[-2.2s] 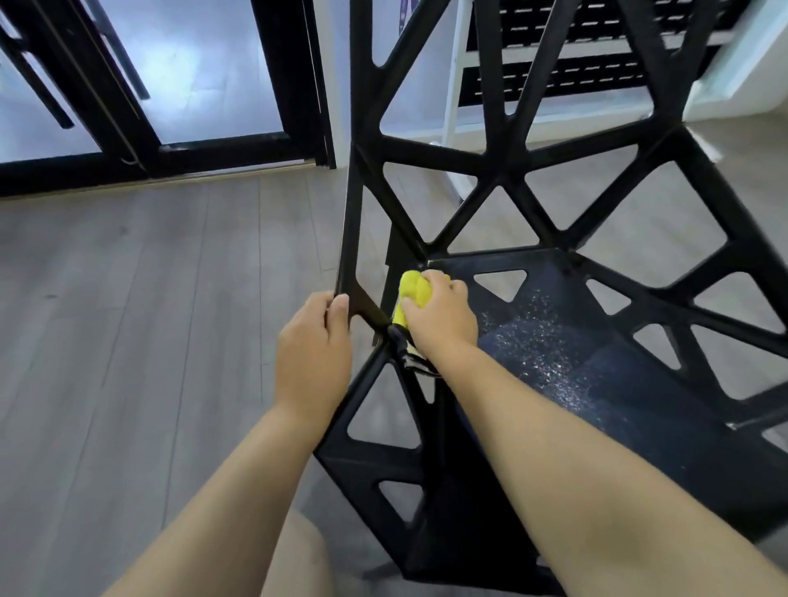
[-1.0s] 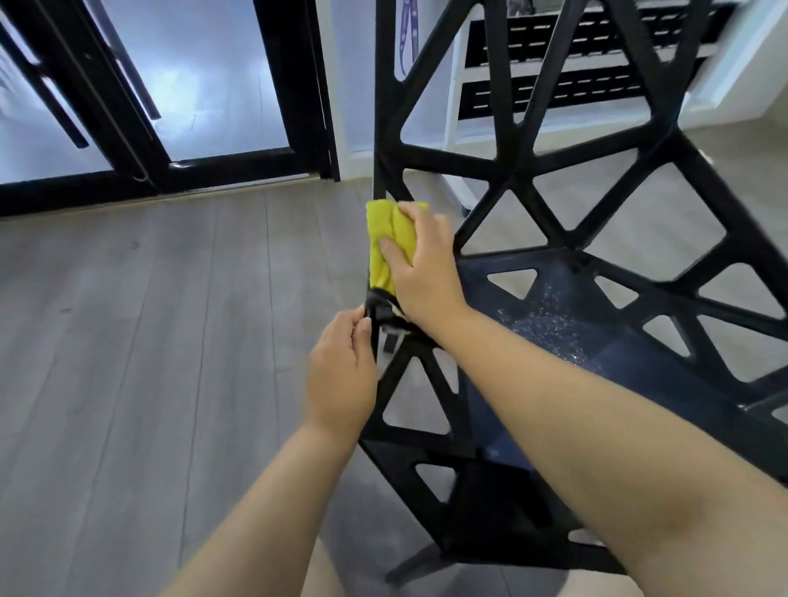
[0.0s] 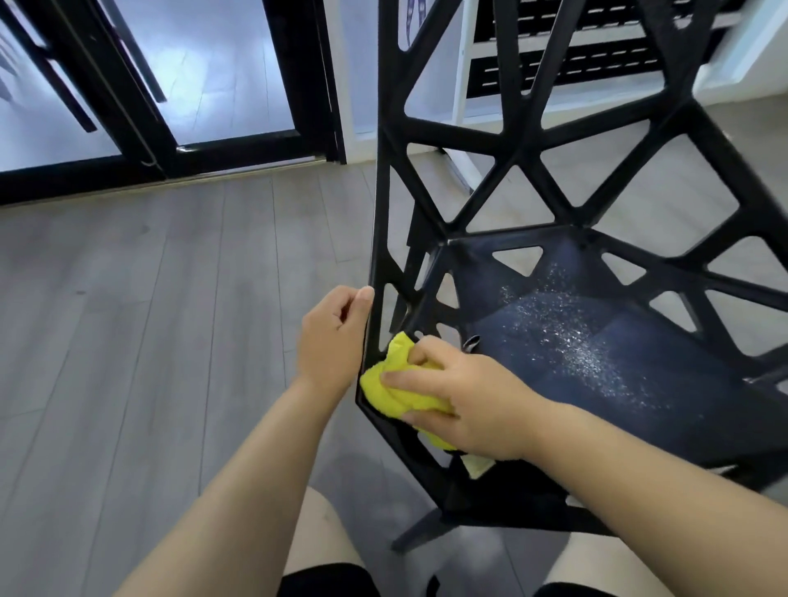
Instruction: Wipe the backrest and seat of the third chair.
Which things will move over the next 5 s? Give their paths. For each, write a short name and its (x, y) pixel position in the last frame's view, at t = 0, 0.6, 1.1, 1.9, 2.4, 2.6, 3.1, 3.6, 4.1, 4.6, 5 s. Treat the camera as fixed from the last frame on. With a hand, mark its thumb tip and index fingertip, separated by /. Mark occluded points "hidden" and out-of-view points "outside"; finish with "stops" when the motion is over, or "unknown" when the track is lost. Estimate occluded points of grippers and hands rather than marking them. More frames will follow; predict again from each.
yellow cleaning cloth with dark trim: (400, 385) (439, 311) (455, 348) (426, 360) (492, 373) (482, 396) (449, 405) (483, 283) (437, 248) (557, 238) (443, 262)
left hand: (364, 284)/(361, 319) (371, 314)/(379, 333) (385, 285)/(395, 311) (405, 267)/(408, 293) (406, 300)/(406, 290) (394, 323)/(395, 325) (338, 341)/(330, 340) (409, 282)/(410, 286) (393, 288)/(402, 307) (411, 276)/(412, 275) (401, 290)/(407, 307)
right hand: (403, 411)/(382, 378) (440, 303)/(440, 276) (445, 347)/(443, 310) (416, 362)/(414, 324) (480, 360)/(484, 328) (468, 381)/(471, 349) (429, 393)/(429, 364) (480, 269)/(485, 242) (427, 242)/(430, 226) (560, 231)/(566, 219) (436, 270)/(428, 240)

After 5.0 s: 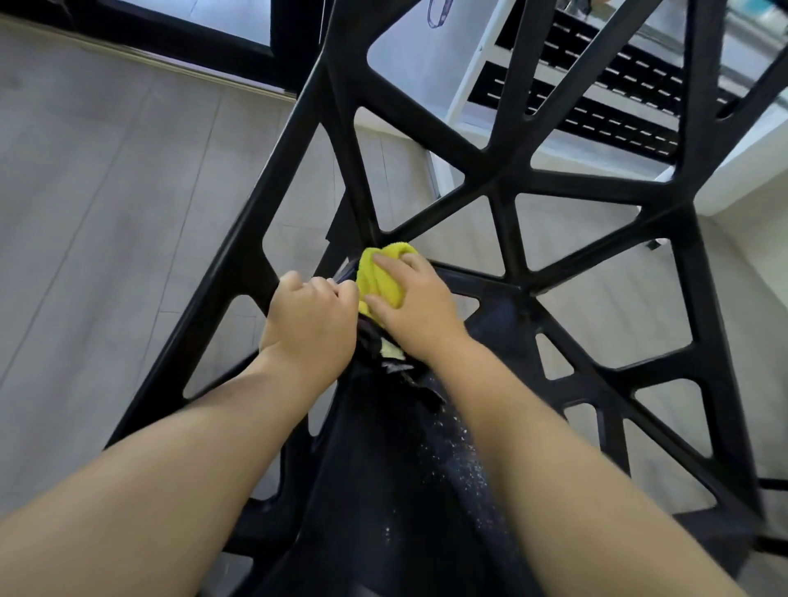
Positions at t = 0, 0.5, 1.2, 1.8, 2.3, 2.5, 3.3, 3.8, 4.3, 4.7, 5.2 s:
yellow cleaning cloth with dark trim: (382, 286) (451, 287) (476, 319) (533, 352) (540, 354) (428, 347) (392, 430) (347, 448) (361, 484) (553, 573) (606, 576)
left hand: (313, 312)/(314, 334) (323, 298)/(338, 309) (346, 277)/(349, 281) (345, 277)/(345, 286) (359, 275)/(359, 282) (356, 277)/(358, 279) (342, 367)/(342, 367) (348, 347)/(344, 350) (345, 353)/(341, 353) (342, 363)/(342, 356) (435, 467)/(436, 430)
right hand: (370, 293)/(374, 251) (436, 295)/(450, 268) (451, 326)/(463, 307) (515, 359)/(519, 339) (535, 369)/(532, 346) (408, 357)/(416, 338) (391, 457)/(386, 405) (320, 476)/(333, 415) (322, 502)/(353, 451) (531, 576)/(575, 534) (592, 581)/(615, 543)

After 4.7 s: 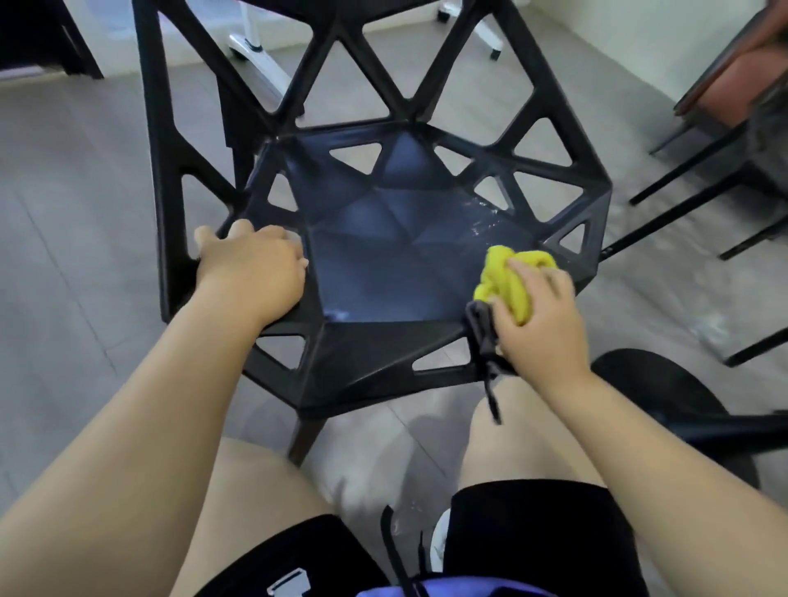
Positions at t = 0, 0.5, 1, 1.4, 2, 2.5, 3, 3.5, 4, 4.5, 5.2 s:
yellow cleaning cloth with dark trim: (506, 284) (537, 270) (459, 252) (425, 234) (416, 211) (395, 198) (355, 150) (442, 167) (479, 153) (492, 144) (454, 162)
left hand: (297, 246)/(294, 248) (407, 277)/(395, 259) (399, 268)/(392, 263) (396, 269)/(393, 266) (401, 261)/(394, 272) (398, 249)/(391, 260) (390, 220)/(363, 221) (389, 211)/(360, 188) (388, 227)/(380, 235) (385, 222)/(386, 235) (433, 227)/(400, 205)
right hand: (494, 293)/(508, 256) (530, 277)/(535, 250) (456, 260)/(443, 237) (426, 243)/(415, 227) (425, 227)/(403, 205) (402, 209)/(382, 186) (357, 162)/(344, 138) (452, 180)/(436, 160) (485, 166)/(474, 150) (511, 167)/(495, 135) (459, 168)/(449, 150)

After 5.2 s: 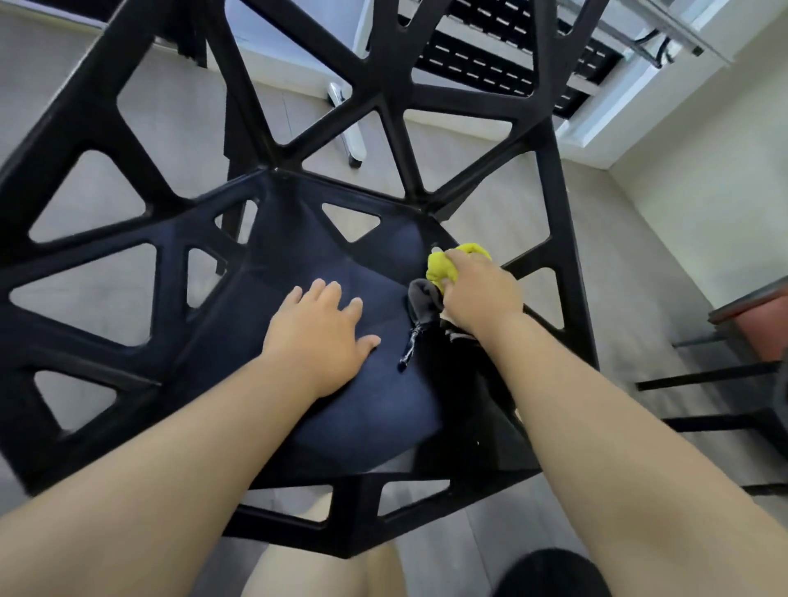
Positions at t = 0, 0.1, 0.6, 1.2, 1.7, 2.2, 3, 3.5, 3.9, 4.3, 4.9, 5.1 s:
yellow cleaning cloth with dark trim: (445, 270) (451, 277) (459, 293) (506, 360) (436, 272) (500, 348) (495, 400) (557, 415) (409, 513) (369, 531) (595, 361) (562, 298)
left hand: (379, 328)/(361, 288) (378, 326)/(360, 286) (377, 327)/(359, 291) (396, 340)/(380, 302) (378, 338)/(378, 303) (383, 327)/(371, 321) (431, 366)/(437, 350) (428, 367)/(435, 343) (389, 387)/(409, 363) (388, 390)/(406, 365) (419, 356)/(411, 359) (439, 332)/(421, 330)
right hand: (446, 278)/(446, 256) (461, 284)/(460, 265) (465, 300)/(461, 275) (501, 372)/(509, 331) (441, 297)/(424, 272) (498, 369)/(482, 334) (478, 412)/(481, 382) (538, 421)/(558, 392) (375, 536)/(406, 495) (341, 549)/(369, 508) (577, 374)/(587, 341) (547, 331)/(543, 303)

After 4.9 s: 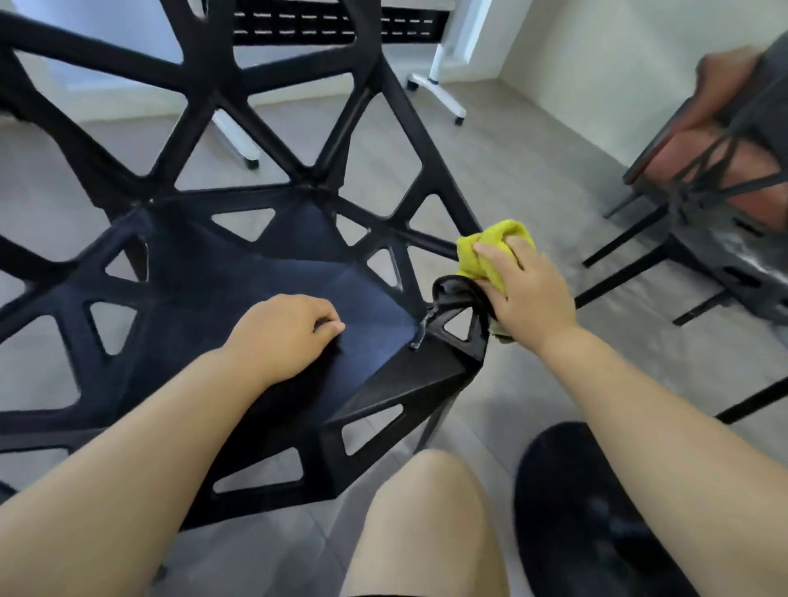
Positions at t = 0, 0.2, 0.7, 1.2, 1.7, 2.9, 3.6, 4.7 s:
yellow cleaning cloth with dark trim: (488, 256) (450, 215) (375, 211) (374, 208) (331, 130) (386, 208) (428, 208) (387, 323)
left hand: (341, 313)/(339, 319) (354, 287)/(344, 292) (353, 296)/(341, 313) (335, 266)/(321, 265) (320, 258)/(314, 264) (324, 263)/(332, 266) (342, 265)/(338, 260) (253, 326)/(251, 323)
right hand: (478, 273)/(476, 243) (449, 248)/(436, 227) (377, 233)/(355, 214) (382, 240)/(367, 221) (343, 151)/(329, 137) (398, 236)/(373, 210) (453, 228)/(433, 194) (384, 306)/(387, 284)

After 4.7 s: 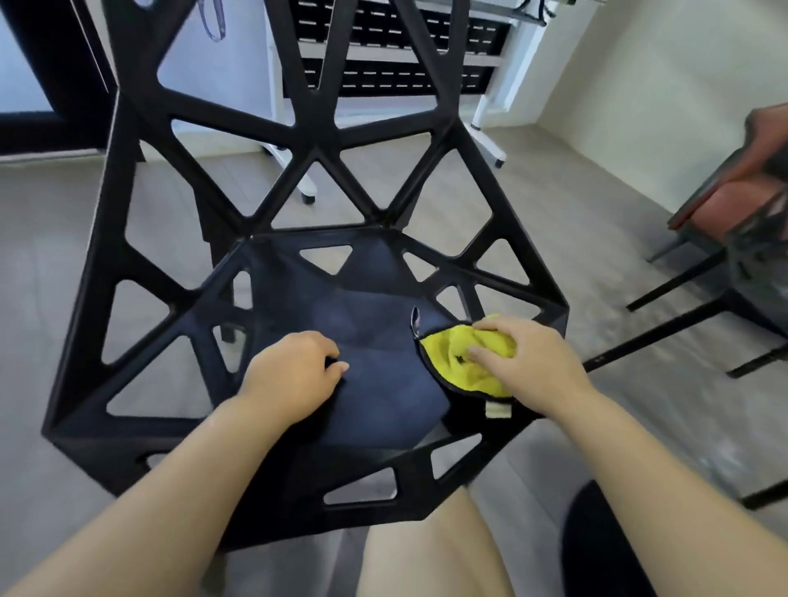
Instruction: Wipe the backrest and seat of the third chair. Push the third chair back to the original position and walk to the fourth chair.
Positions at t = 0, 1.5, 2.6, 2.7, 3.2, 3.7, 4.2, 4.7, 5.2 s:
yellow cleaning cloth with dark trim: (467, 359) (331, 312) (269, 367) (265, 338) (291, 366) (468, 397) (635, 193) outside outside
left hand: (343, 354)/(338, 351) (295, 372)/(286, 373) (232, 388)/(223, 403) (234, 388)/(228, 401) (233, 400)/(223, 412) (172, 523)/(177, 525) unknown
right hand: (466, 344)/(466, 323) (326, 302)/(327, 275) (262, 359)/(245, 323) (265, 328)/(254, 299) (291, 357)/(285, 323) (478, 372)/(466, 358) (653, 139)/(623, 164) unknown

